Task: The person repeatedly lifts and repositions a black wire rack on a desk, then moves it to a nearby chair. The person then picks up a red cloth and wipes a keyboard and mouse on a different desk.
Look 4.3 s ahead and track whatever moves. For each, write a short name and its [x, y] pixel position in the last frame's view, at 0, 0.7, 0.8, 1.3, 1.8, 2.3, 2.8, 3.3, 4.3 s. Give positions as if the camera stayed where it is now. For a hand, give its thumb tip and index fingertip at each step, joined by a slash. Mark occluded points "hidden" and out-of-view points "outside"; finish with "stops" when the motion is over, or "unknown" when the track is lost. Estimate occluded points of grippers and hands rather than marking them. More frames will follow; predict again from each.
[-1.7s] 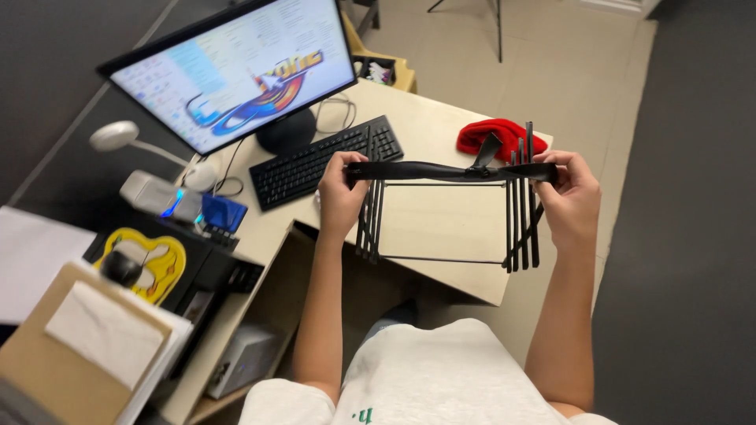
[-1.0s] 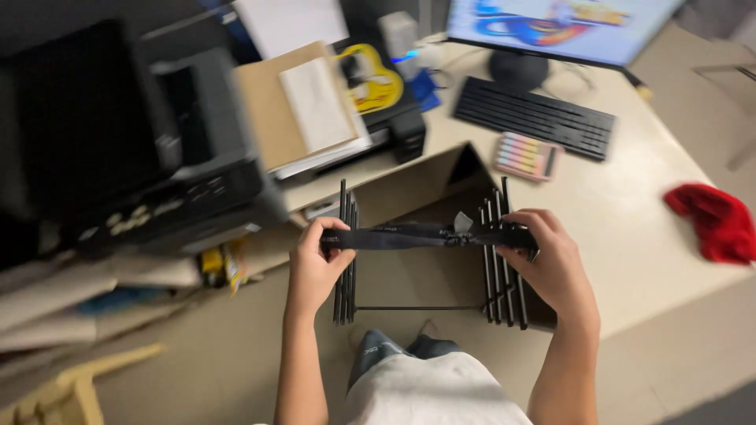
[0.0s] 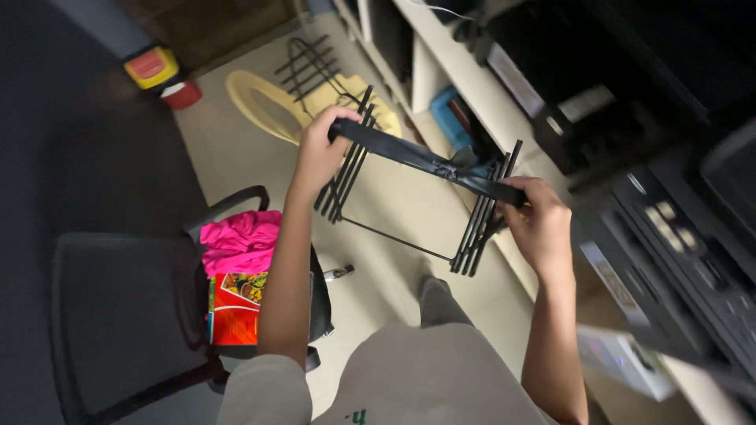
black wire rack with strap: [413, 189] outside outside [278, 7] [261, 22] [249, 13] outside outside hidden
left hand: [344, 133]/[351, 116] outside outside outside [249, 2]/outside [230, 5]/outside [243, 12]/outside [319, 1]/outside [549, 234]/[581, 240]
right hand: [503, 199]/[506, 180] [353, 38]/[355, 18] [338, 33]/[344, 18] [306, 42]/[318, 35] [281, 57]/[289, 53] [268, 57]/[276, 54] [270, 42]/[277, 27] [326, 10]/outside [550, 241]/[584, 241]

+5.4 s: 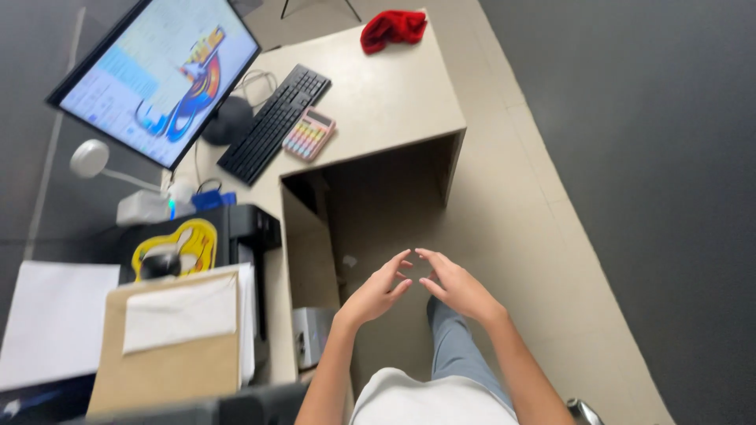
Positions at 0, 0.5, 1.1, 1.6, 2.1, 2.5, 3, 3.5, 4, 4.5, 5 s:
red cloth: [392, 29] [392, 29] [392, 29] [393, 23] outside outside [430, 15] [426, 30] [417, 63] [425, 187] [482, 346]
left hand: [412, 285]/[408, 251] [428, 139]/[421, 124] [411, 35]/[408, 31] [403, 28]/[404, 31] outside outside [407, 22]/[417, 21] [416, 17]/[419, 29] [400, 96]/[393, 96] [425, 220]/[419, 223] [510, 373]/[474, 361]
right hand: [422, 282]/[419, 249] [441, 135]/[435, 114] [432, 41]/[430, 32] [429, 28]/[426, 23] outside outside outside [420, 9]/[432, 22] [412, 26]/[406, 39] [407, 121]/[407, 125] [474, 283]/[456, 302]

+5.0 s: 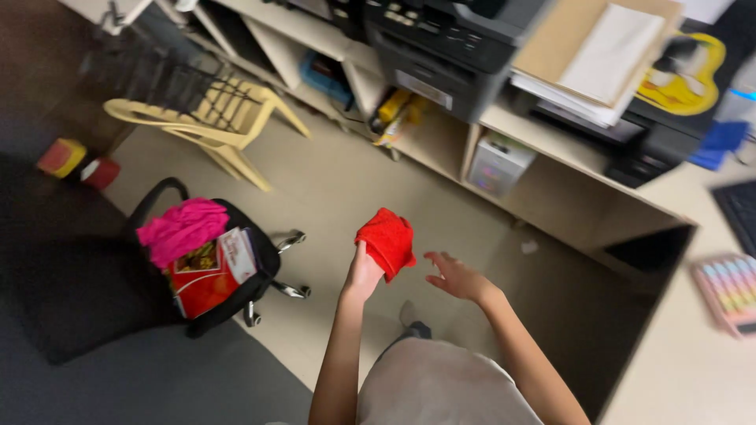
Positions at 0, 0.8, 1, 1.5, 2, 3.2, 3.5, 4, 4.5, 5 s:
black wire rack with strap: [165, 83] [165, 83] [165, 83] [165, 83] [165, 83] [165, 83] [165, 83] [162, 88] [165, 94] [173, 108]
red cloth: [386, 241] [303, 155] [295, 105] outside outside outside hidden hidden hidden hidden
yellow plastic chair: [213, 118] [213, 118] [213, 118] [213, 118] [213, 118] [213, 118] [213, 118] [199, 125] [197, 123] [206, 127]
left hand: [359, 235]/[384, 227] [257, 167]/[268, 155] [255, 122]/[263, 114] outside outside [169, 51]/[172, 50] [136, 117]/[139, 118] [173, 138]/[178, 141] [169, 131]/[171, 130] [190, 141]/[191, 139]
right hand: [427, 279]/[426, 256] [308, 148]/[308, 145] [296, 89]/[296, 85] outside outside [182, 33]/[173, 27] [141, 55]/[131, 44] [109, 72]/[107, 54] [110, 74]/[116, 64] [118, 85]/[125, 79]

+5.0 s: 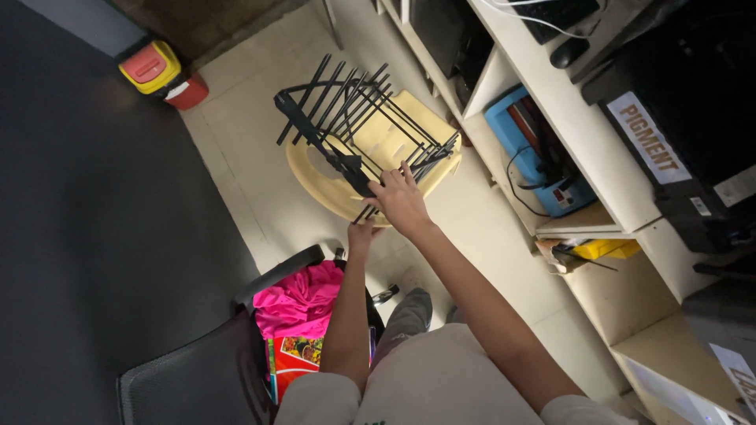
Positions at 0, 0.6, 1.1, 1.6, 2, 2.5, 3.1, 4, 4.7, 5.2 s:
black wire rack with strap: [358, 142] [392, 170] [443, 204] [462, 240] [467, 245] [467, 250] [470, 244] [478, 285] stops
yellow plastic chair: [372, 156] [401, 180] [442, 210] [456, 239] [460, 247] [454, 243] [470, 260] [463, 258] stops
left hand: [374, 217]/[373, 209] [408, 251]/[411, 253] [433, 292]/[432, 287] [448, 332]/[450, 330] [428, 329]/[432, 327] [407, 271]/[397, 259] [415, 255]/[410, 233] [448, 165]/[464, 155] [508, 126]/[528, 123] [698, 77]/[742, 63]
right hand: [365, 201]/[375, 190] [405, 251]/[413, 239] [443, 309]/[457, 297] [465, 370]/[479, 355] [471, 382]/[493, 362] [501, 370]/[505, 361] [467, 317]/[476, 298] [451, 172]/[475, 149] [501, 133]/[536, 118] [693, 82]/outside

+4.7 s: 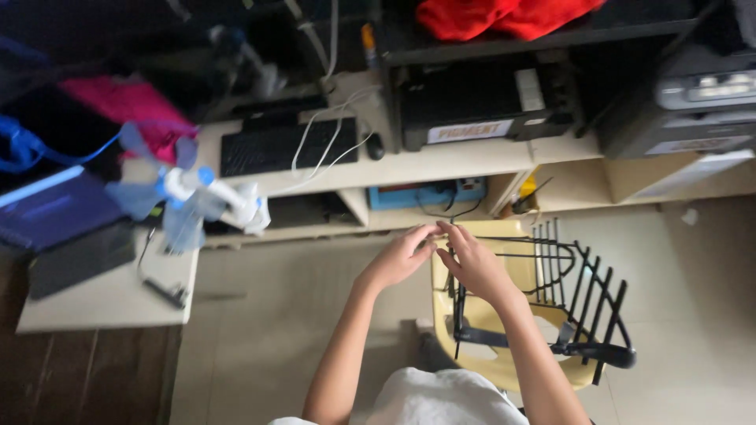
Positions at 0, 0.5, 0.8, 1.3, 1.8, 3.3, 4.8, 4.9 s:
red cloth: [502, 17] [502, 17] [516, 18] [472, 90] [343, 191] [382, 223] [380, 190] [378, 199]
left hand: [437, 246]/[440, 229] [468, 114]/[473, 90] [465, 51]/[473, 24] [384, 61]/[389, 33] [302, 109]/[303, 114] [319, 183]/[321, 182] [310, 143]/[312, 143] [304, 140]/[305, 139]
right hand: [439, 253]/[441, 223] [470, 118]/[473, 75] [482, 36]/[487, 16] [421, 47]/[417, 29] [295, 151]/[299, 124] [349, 176]/[356, 175] [378, 137]/[376, 139] [363, 139]/[358, 146]

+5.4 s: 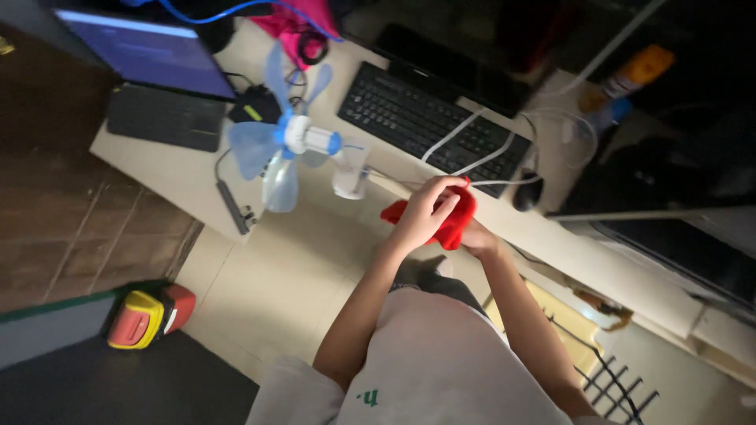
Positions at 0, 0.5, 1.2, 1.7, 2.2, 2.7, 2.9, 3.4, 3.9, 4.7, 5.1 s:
red cloth: [446, 216] [357, 196] [364, 191] [459, 242] [523, 264] [549, 253] [551, 253] [552, 256] [545, 255] [487, 222] [383, 190]
white power cable: [502, 151] [502, 151] [502, 151] [502, 151] [502, 151] [502, 151] [533, 144] [535, 143] [545, 152] [434, 147] [315, 145]
left hand: [456, 198]/[462, 183] [307, 196]/[311, 191] [276, 206]/[283, 204] [393, 196]/[398, 195] [508, 202]/[516, 171] [535, 202]/[559, 168] [531, 185]/[542, 175] [537, 172]/[545, 166] [538, 182]/[548, 167] [400, 175]/[406, 167] [275, 159]/[274, 145]
right hand: [433, 233]/[429, 212] [349, 203]/[340, 180] [375, 190]/[375, 173] [484, 233]/[481, 222] [549, 257]/[546, 251] [574, 244]/[566, 238] [569, 244]/[561, 239] [565, 248]/[558, 244] [556, 245]/[550, 241] [478, 218]/[474, 208] [373, 214]/[365, 178]

